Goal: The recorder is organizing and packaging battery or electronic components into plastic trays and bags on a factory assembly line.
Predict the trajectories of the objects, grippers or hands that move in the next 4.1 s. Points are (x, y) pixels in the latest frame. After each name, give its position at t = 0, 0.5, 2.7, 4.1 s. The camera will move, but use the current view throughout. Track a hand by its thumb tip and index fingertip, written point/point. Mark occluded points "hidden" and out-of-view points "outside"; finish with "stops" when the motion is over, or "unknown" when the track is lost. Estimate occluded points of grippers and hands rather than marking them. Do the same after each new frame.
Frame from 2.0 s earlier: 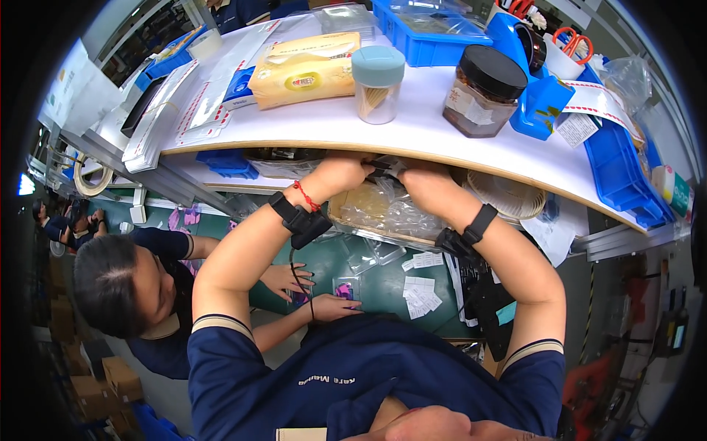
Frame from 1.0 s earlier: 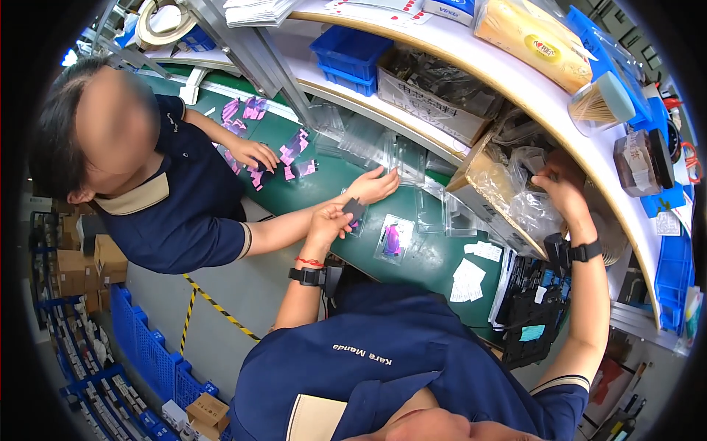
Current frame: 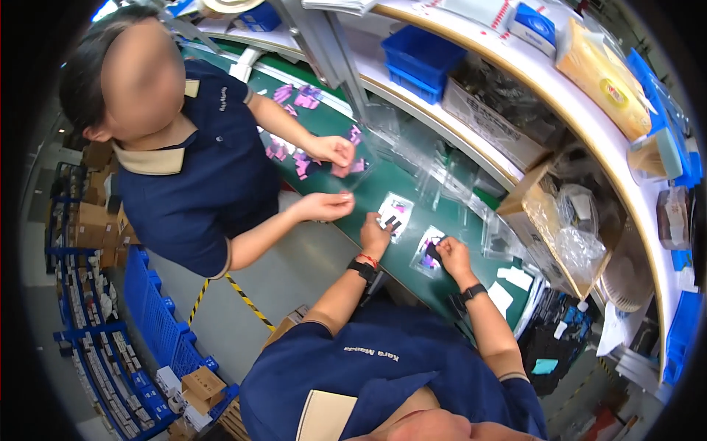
black tray with teal note: (549, 355) (549, 355) (546, 372) hidden
left hand: (390, 227)/(377, 216) (409, 249)/(407, 244) (500, 318)/(508, 315) (490, 290)/(492, 286)
right hand: (436, 250)/(441, 250) (452, 271)/(458, 263) (514, 401)/(519, 397) (528, 355)/(531, 360)

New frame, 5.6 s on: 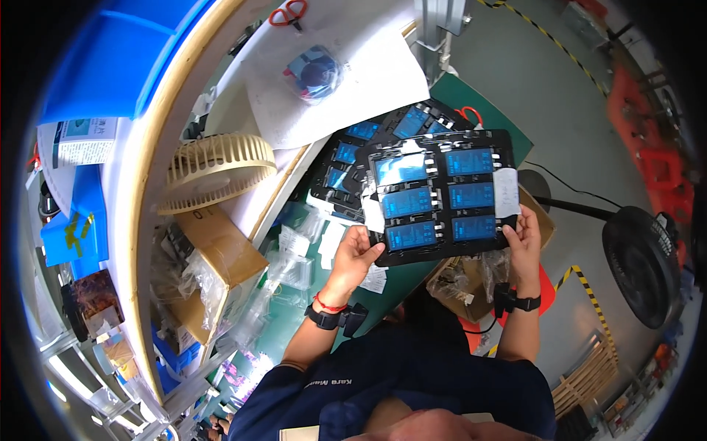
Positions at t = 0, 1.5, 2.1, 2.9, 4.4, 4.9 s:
black tray of six blue batteries: (439, 198) (432, 196) (392, 256) (405, 226) (407, 205) (408, 189)
left hand: (382, 245)/(372, 236) (386, 267)/(385, 268) (346, 312)/(345, 313) (377, 306)/(378, 304) (420, 299)/(430, 292) (434, 307)/(443, 297)
right hand: (505, 227)/(513, 205) (498, 200)/(498, 176) (456, 274)/(459, 248) (468, 205)/(464, 178) (442, 144)/(426, 128) (443, 176)/(430, 151)

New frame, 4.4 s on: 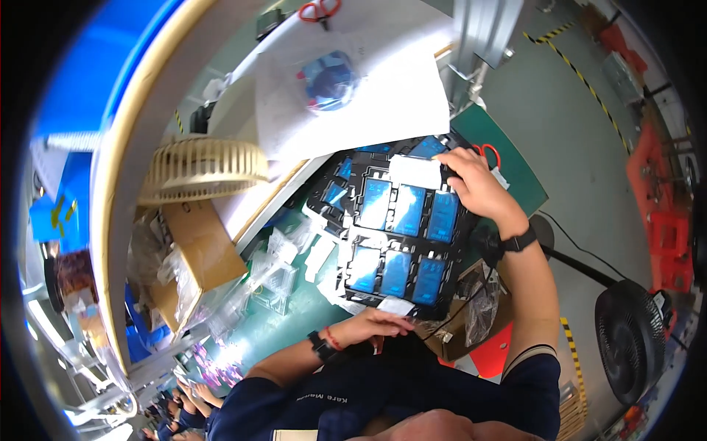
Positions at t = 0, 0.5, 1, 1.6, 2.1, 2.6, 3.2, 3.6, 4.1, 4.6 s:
black tray of six blue batteries: (402, 237) (406, 223) (417, 215) stops
left hand: (395, 333)/(407, 328) (408, 342)/(420, 333) (381, 355)/(386, 354) (374, 328)/(383, 327) (334, 312)/(339, 306) (345, 346)/(345, 335) (315, 362)/(315, 348) (308, 330)/(311, 320) stops
right hand: (452, 182)/(438, 161) (444, 218)/(436, 189) (344, 312)/(339, 311) (364, 308)/(358, 307) (355, 299)/(352, 301) (348, 296)/(348, 298) (346, 301)/(346, 302) (330, 312)/(330, 306) (301, 285)/(279, 257) (304, 284)/(278, 266)

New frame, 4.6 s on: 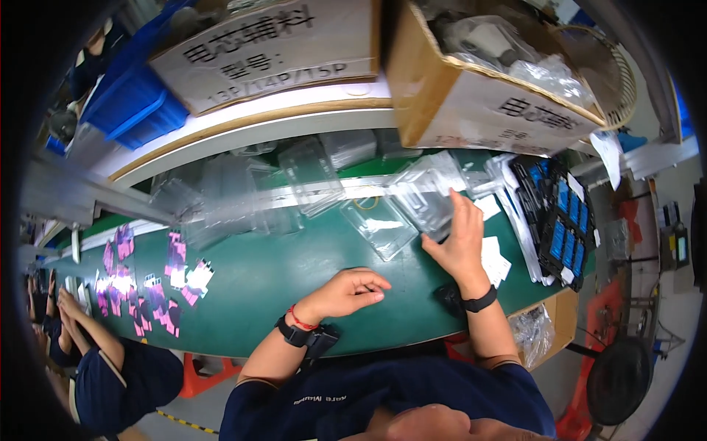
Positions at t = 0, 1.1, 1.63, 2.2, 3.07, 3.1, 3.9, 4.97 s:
neat stack of clear plastic trays: hidden (356, 150) (373, 152) (385, 249) (318, 297) (317, 298) (330, 279) (330, 279)
pile of white label sheets: (495, 261) (495, 261) (495, 261) (495, 261) (485, 264) (483, 264) (478, 271) (467, 268)
left hand: (379, 298)/(388, 290) (390, 300)/(395, 294) (385, 284)/(389, 281) (370, 268)/(361, 238) (307, 284)/(290, 268) (305, 284)/(288, 268) (443, 292)/(468, 271) (438, 278)/(458, 261)
right hand: (431, 235)/(453, 190) (334, 151)/(362, 115) (355, 162)/(385, 118) (382, 293)/(417, 254) (480, 295)/(498, 281) (480, 295)/(498, 280) (463, 308)/(478, 293) (474, 306)/(493, 289)

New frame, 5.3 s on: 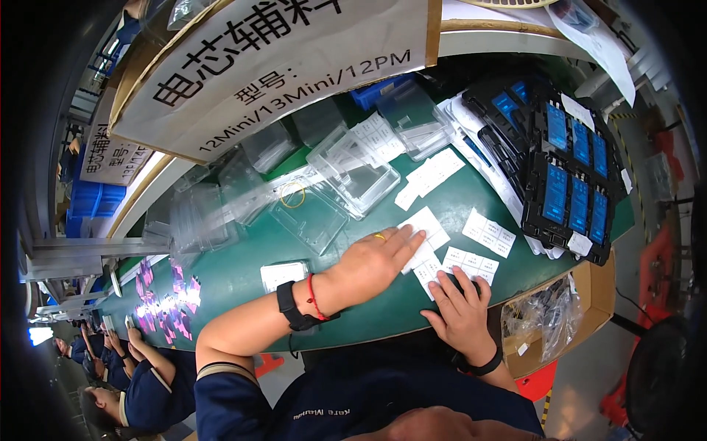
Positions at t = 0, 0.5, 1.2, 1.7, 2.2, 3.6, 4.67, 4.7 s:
neat stack of clear plastic trays: (285, 277) (285, 277) (312, 288) (315, 315) (306, 288) (310, 287) (301, 299) (304, 297)
pile of white label sheets: (429, 247) (414, 260) (414, 260) (414, 260) (414, 260) (418, 208) (404, 203) (406, 208)
white printed label sheet: (378, 139) (375, 139) (394, 113) (302, 286) (226, 305) (216, 310) hidden hidden
white label strip: (488, 233) (488, 233) (488, 233) (488, 233) (488, 233) (496, 214) (473, 200) (476, 203)
left hand: (398, 264)/(420, 236) (365, 292)/(372, 267) (333, 328)/(319, 293) (306, 295)/(281, 255) (231, 304)/(204, 299) (331, 320)/(320, 296) (322, 321)/(294, 296) (323, 320)/(294, 295)
right hand: (427, 313)/(435, 286) (401, 150)/(403, 139) (398, 107)/(406, 95) (317, 276)/(326, 265) (325, 313)/(308, 281) (406, 238)/(440, 191) (417, 224)/(446, 200) (415, 229)/(445, 202)

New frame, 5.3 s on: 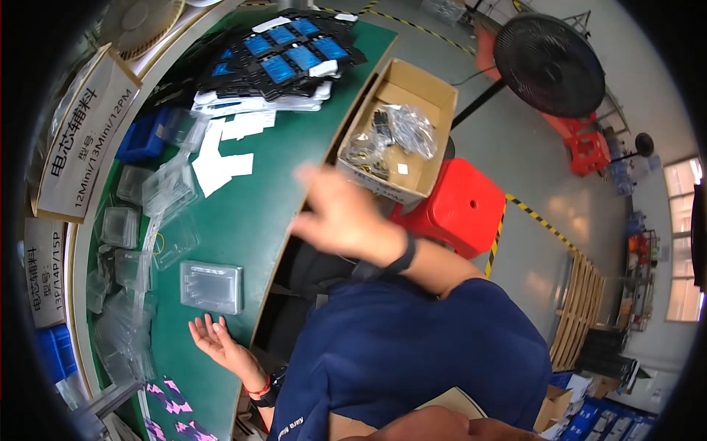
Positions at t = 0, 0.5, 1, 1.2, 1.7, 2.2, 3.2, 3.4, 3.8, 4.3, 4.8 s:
cardboard box with a few bagged parts: (398, 130) (398, 130) (486, 171) (483, 196) (490, 243) stops
cardboard box full of bagged parts and strips: hidden (380, 137) (380, 137) (380, 137) (380, 137) (398, 132) (495, 145) (504, 169) (496, 192) stops
small labeled cardboard box of bagged parts: hidden hidden hidden hidden hidden hidden (408, 174) (408, 174) (408, 174) (378, 161) (372, 147)
left hand: (213, 327)/(191, 321) (214, 323)/(192, 323) (212, 321)/(191, 319) (209, 319)/(189, 316) (204, 317)/(186, 316) (208, 311)/(196, 306) (191, 310)/(180, 307) unknown
right hand: (298, 225)/(301, 174) (427, 160)/(421, 151) (509, 212)/(506, 197) (498, 225)/(498, 216) (489, 188)/(496, 184) (407, 172)/(399, 164) (518, 198)/(509, 191) (525, 221)/(518, 213) (512, 240)/(504, 236) (371, 185)/(370, 186) (339, 173)/(338, 168)

